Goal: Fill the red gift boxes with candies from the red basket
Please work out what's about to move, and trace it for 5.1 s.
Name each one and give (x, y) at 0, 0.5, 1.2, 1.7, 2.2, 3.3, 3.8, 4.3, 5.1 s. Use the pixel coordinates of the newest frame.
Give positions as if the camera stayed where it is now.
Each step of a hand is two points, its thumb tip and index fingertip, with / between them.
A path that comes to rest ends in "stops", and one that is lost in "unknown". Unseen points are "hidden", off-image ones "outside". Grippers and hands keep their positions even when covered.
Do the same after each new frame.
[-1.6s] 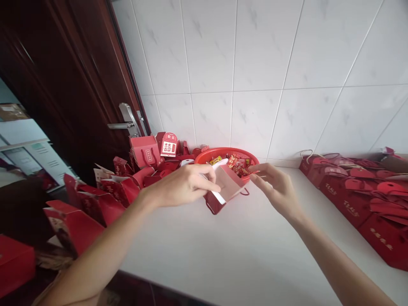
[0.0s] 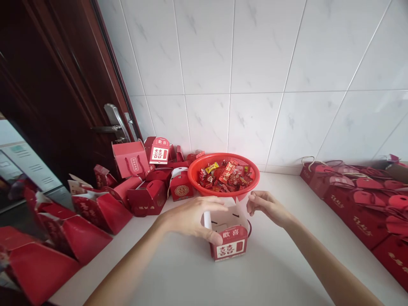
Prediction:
handful of red wrapped candies: hidden (238, 166) (241, 160) (249, 158) (248, 159) (249, 160) (250, 160) (245, 161) (245, 161)
left hand: (222, 243)/(230, 209) (228, 179)/(242, 174) (235, 159)/(236, 161) (236, 186)/(242, 182) (236, 164)/(236, 166) (233, 170)/(235, 171) (240, 179)/(237, 175) (237, 155)/(237, 157) (240, 159)/(240, 158)
right hand: (249, 196)/(254, 206) (239, 164)/(242, 167) (237, 161)/(237, 161) (244, 158)/(245, 159) (245, 158)/(245, 158) (246, 155)/(245, 160) (247, 155)/(246, 160) (242, 159)/(241, 159) (242, 160)/(243, 159)

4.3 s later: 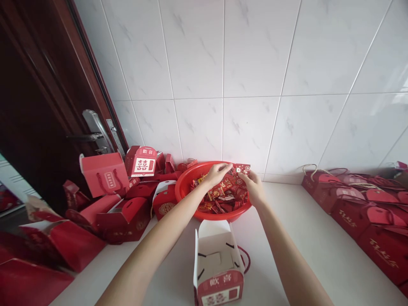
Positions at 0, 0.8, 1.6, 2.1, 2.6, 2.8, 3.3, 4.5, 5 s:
left hand: (233, 166)/(233, 168) (236, 171)/(236, 169) (237, 172)/(236, 172) (233, 197)/(233, 199) unknown

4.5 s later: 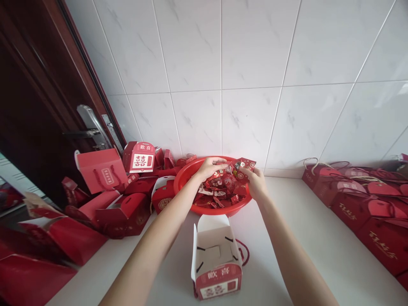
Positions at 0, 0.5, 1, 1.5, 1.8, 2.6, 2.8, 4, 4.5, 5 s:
handful of red wrapped candies: (244, 168) (244, 169) (240, 169) (244, 174) (245, 175) (227, 185) (226, 185) (231, 181) (232, 181) (252, 173)
left hand: (230, 168)/(227, 163) (232, 164)/(230, 161) (212, 168)/(214, 169) (209, 188)/(207, 163) (212, 191)/(214, 174) (215, 195)/(213, 190) (213, 194)/(215, 185) (209, 188)/(207, 170) (209, 189)/(208, 178) (203, 191)/(210, 192)
right hand: (239, 167)/(240, 168) (237, 166)/(239, 168) (236, 162)/(237, 165) (235, 167)/(236, 168) (236, 169)/(234, 167) (218, 184)/(219, 183) (214, 187)/(215, 183) (224, 175)/(223, 172) (226, 175)/(225, 173) (240, 166)/(242, 167)

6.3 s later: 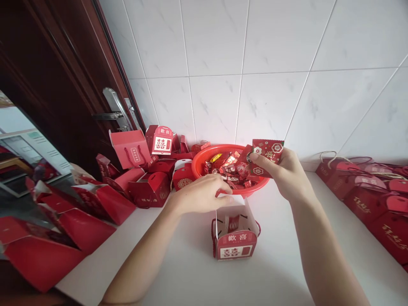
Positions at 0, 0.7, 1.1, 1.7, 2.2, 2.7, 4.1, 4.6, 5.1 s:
red gift box with white double-happiness label: (234, 231) (236, 229) (233, 231) (233, 232) (232, 234) (232, 235) (225, 256) (226, 255) (229, 250)
handful of red wrapped candies: (264, 158) (253, 168) (240, 188) (246, 180) (233, 219) (233, 230) (241, 239) (240, 242) (237, 240)
left hand: (233, 198)/(229, 201) (220, 197)/(227, 204) (220, 202)/(223, 205) (225, 240)/(224, 219) (223, 246)/(212, 219) (224, 248)/(216, 223) (225, 261)/(215, 234) (224, 265)/(216, 233) (227, 259)/(229, 210)
right hand: (249, 152)/(250, 157) (241, 168)/(251, 174) (233, 196)/(235, 201) (239, 173)/(232, 171) (235, 210)/(227, 217) (239, 221)/(232, 230) (238, 228)/(230, 226) (235, 241)/(234, 243) (250, 227)/(249, 216)

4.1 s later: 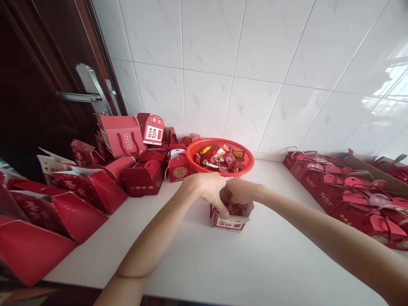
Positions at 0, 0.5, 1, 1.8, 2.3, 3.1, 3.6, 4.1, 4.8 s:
red gift box with white double-happiness label: (231, 212) (232, 211) (232, 209) (232, 209) (231, 212) (239, 221) (235, 208) (237, 210) (240, 211)
left hand: (228, 220)/(217, 204) (227, 223)/(217, 205) (230, 218)/(224, 189) (233, 189)/(221, 189) (230, 196)/(227, 183) (242, 210)/(243, 197) (236, 197)/(228, 182) (238, 199)/(223, 194) (238, 170)/(237, 172)
right hand: (233, 201)/(225, 202) (231, 211)/(230, 212) (244, 195)/(242, 190) (245, 200)/(238, 200) (247, 217)/(243, 200) (252, 198)/(246, 197) (253, 195)/(251, 196) (258, 178)/(255, 178) (235, 193)/(234, 190)

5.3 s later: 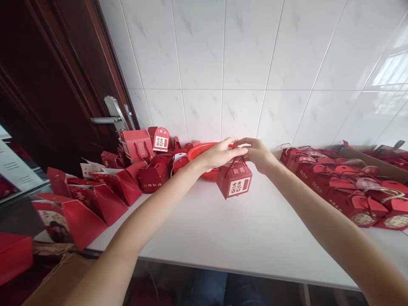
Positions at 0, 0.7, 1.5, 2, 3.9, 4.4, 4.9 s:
red gift box with white double-happiness label: (235, 179) (241, 187) (245, 190) (358, 192) hidden hidden hidden
pinkish-red gift box with cord handle: (138, 145) (138, 145) (138, 145) (138, 145) (138, 145) (138, 147) (158, 138)
left hand: (248, 149)/(243, 141) (240, 181)/(238, 178) (246, 185)/(245, 173) (235, 198)/(227, 203) (206, 165)/(205, 167) (137, 137)/(131, 130) (156, 132)/(151, 134)
right hand: (233, 154)/(234, 147) (238, 164)/(239, 156) (249, 165)/(244, 163) (364, 148)/(366, 147) (230, 225)/(225, 231) unknown

